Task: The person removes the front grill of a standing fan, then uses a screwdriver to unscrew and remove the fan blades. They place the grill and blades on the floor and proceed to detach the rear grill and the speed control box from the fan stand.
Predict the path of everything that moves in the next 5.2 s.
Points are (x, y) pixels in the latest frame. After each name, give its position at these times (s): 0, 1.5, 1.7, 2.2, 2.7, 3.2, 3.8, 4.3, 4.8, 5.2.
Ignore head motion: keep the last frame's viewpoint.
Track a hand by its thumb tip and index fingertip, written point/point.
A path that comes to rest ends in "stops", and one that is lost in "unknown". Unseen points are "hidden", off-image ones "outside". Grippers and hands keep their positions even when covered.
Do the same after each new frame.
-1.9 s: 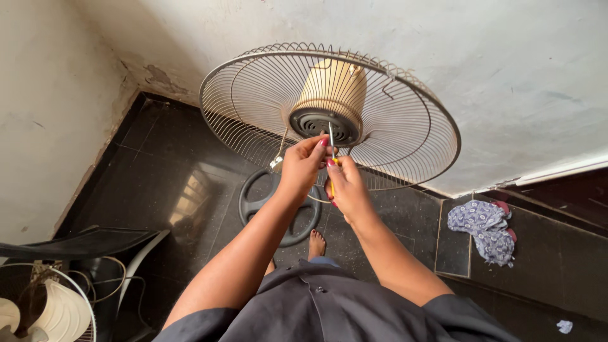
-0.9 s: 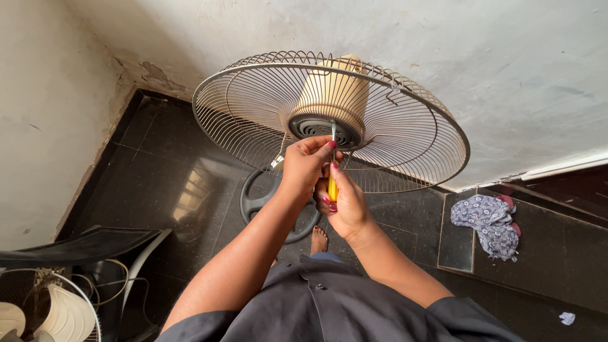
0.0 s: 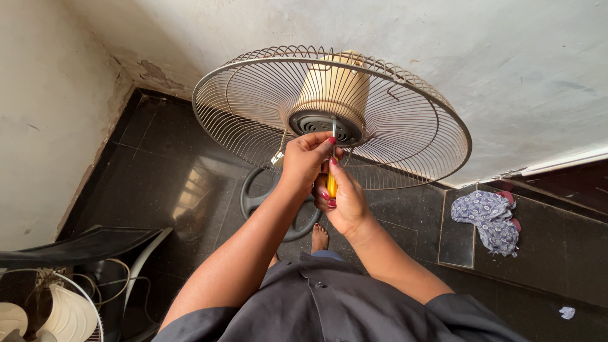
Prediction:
yellow-handled screwdriver: (332, 172) (337, 168) (341, 161) (468, 212) (459, 169) (459, 174) (459, 175) (458, 158) (421, 176) (420, 169)
standing fan with cream motor and rear wire grill: (330, 109) (330, 109) (330, 106) (324, 109) (325, 103) (331, 103) (331, 103) (330, 83) stops
left hand: (332, 140)/(337, 135) (255, 58)/(241, 39) (247, 61)/(250, 53) (203, 83)/(197, 59) (187, 93)/(193, 80) (198, 85)/(202, 72) (204, 98)/(173, 68) (274, 179)/(260, 173) (304, 211)/(300, 209) (302, 218)/(299, 217)
right hand: (336, 162)/(325, 172) (338, 163)/(331, 171) (335, 164)/(333, 166) (461, 190)/(465, 195) (445, 158)/(445, 152) (448, 161)/(448, 160) (448, 163)/(446, 156) (447, 151)/(438, 148) (418, 159)/(416, 167) (420, 150)/(421, 156)

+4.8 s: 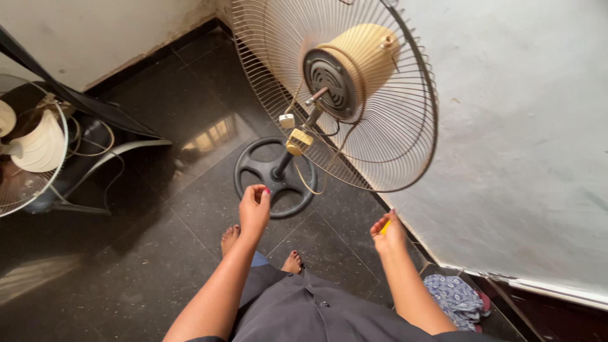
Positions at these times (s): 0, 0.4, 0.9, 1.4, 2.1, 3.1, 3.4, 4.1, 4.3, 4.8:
yellow-handled screwdriver: (387, 225) (388, 216) (405, 169) (405, 74) (399, 93) (327, 140) (329, 143) (329, 206) (308, 222) (277, 221)
standing fan with cream motor and rear wire grill: (343, 73) (343, 73) (343, 73) (361, 78) (353, 76) (278, 98) (284, 96) (275, 87) stops
left hand: (266, 191)/(264, 189) (260, 197)/(259, 195) (337, 171)/(322, 156) (324, 116)/(315, 111) (287, 76)/(291, 78) (234, 70)/(240, 76) (207, 86)/(214, 86) (266, 220)/(267, 218) (307, 212)/(298, 200) (270, 171)/(269, 173)
right hand: (392, 208)/(387, 214) (397, 200)/(395, 205) (399, 149)/(392, 142) (414, 55)/(384, 57) (408, 72)/(382, 76) (327, 123)/(330, 117) (333, 124)/(332, 119) (327, 205)/(321, 196) (310, 234)/(304, 216) (307, 206)/(301, 210)

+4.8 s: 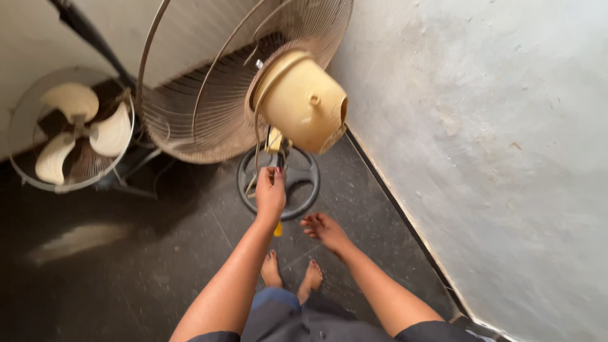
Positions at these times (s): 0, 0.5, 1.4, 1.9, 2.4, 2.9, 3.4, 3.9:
yellow-handled screwdriver: (277, 224) (270, 197) (256, 149) (258, 138) stops
standing fan with cream motor and rear wire grill: (294, 98) (285, 109) (291, 80) (305, 78) (306, 83) stops
left hand: (280, 174)/(279, 177) (297, 145)/(289, 137) (290, 119)/(287, 117) (296, 101)/(286, 97) stops
right hand: (312, 216)/(306, 219) (294, 158)/(292, 163) (289, 132)/(284, 146) (292, 131)/(293, 137) (286, 143)/(289, 131) (289, 135)/(294, 142) (288, 145)/(285, 134) (289, 136)/(289, 137)

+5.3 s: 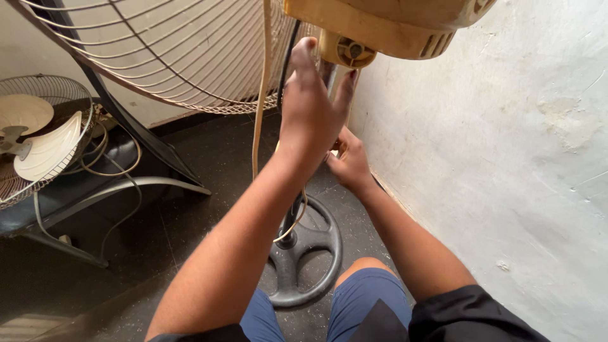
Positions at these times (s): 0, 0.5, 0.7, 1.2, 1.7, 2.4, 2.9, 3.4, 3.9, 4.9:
yellow-handled screwdriver: hidden (191, 214) (250, 184) (277, 164) stops
left hand: (356, 63)/(318, 46) (199, 158)/(199, 173) (270, 164)/(269, 137) (300, 160)/(298, 128) stops
right hand: (319, 150)/(319, 134) (326, 139)/(327, 137) (323, 139)/(323, 141) (321, 148)/(325, 136) (319, 144)/(323, 135) (319, 149)/(324, 137) (319, 148)/(324, 137) (320, 144)/(323, 134) (321, 142)/(321, 135) (319, 147)/(324, 136)

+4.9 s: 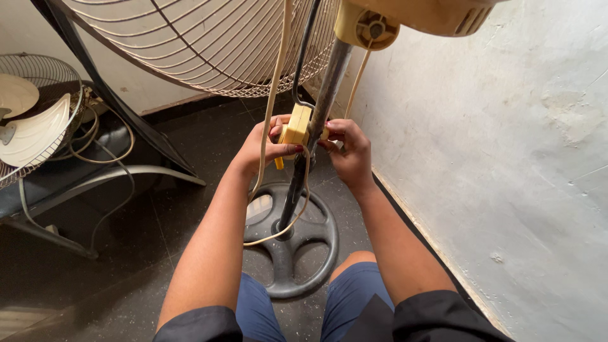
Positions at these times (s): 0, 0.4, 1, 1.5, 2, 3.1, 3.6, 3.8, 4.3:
right hand: (320, 140)/(326, 129) (326, 127)/(324, 125) (324, 134)/(325, 128) (330, 127)/(330, 121) (324, 137)/(329, 127) (323, 132)/(330, 125) (329, 126)/(330, 123) (325, 132)/(326, 123) (329, 127)/(326, 128)

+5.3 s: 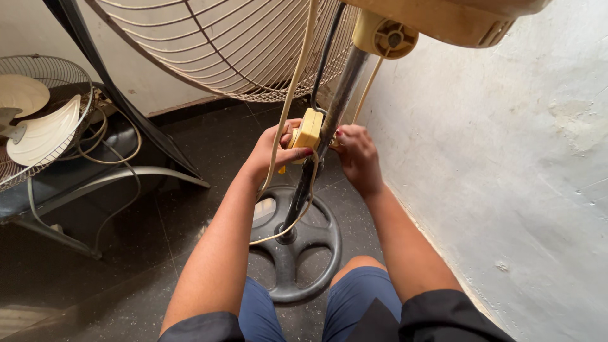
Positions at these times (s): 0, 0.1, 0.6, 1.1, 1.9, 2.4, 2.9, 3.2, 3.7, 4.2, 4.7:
left hand: (311, 153)/(303, 128) (310, 154)/(307, 124) (308, 150)/(304, 122) (307, 157)/(306, 124) (307, 154)/(304, 126) (307, 155)/(302, 123) (307, 155)/(304, 121) (305, 153)/(301, 124) (298, 150)/(284, 133) (302, 151)/(276, 143) (301, 149)/(289, 134)
right hand: (331, 146)/(338, 137) (333, 145)/(337, 138) (329, 143)/(334, 132) (329, 152)/(337, 133) (326, 147)/(335, 135) (324, 148)/(335, 138) (339, 127)/(334, 143) (336, 124)/(328, 145) (331, 136)/(331, 135) (324, 147)/(338, 133) (329, 143)/(336, 136)

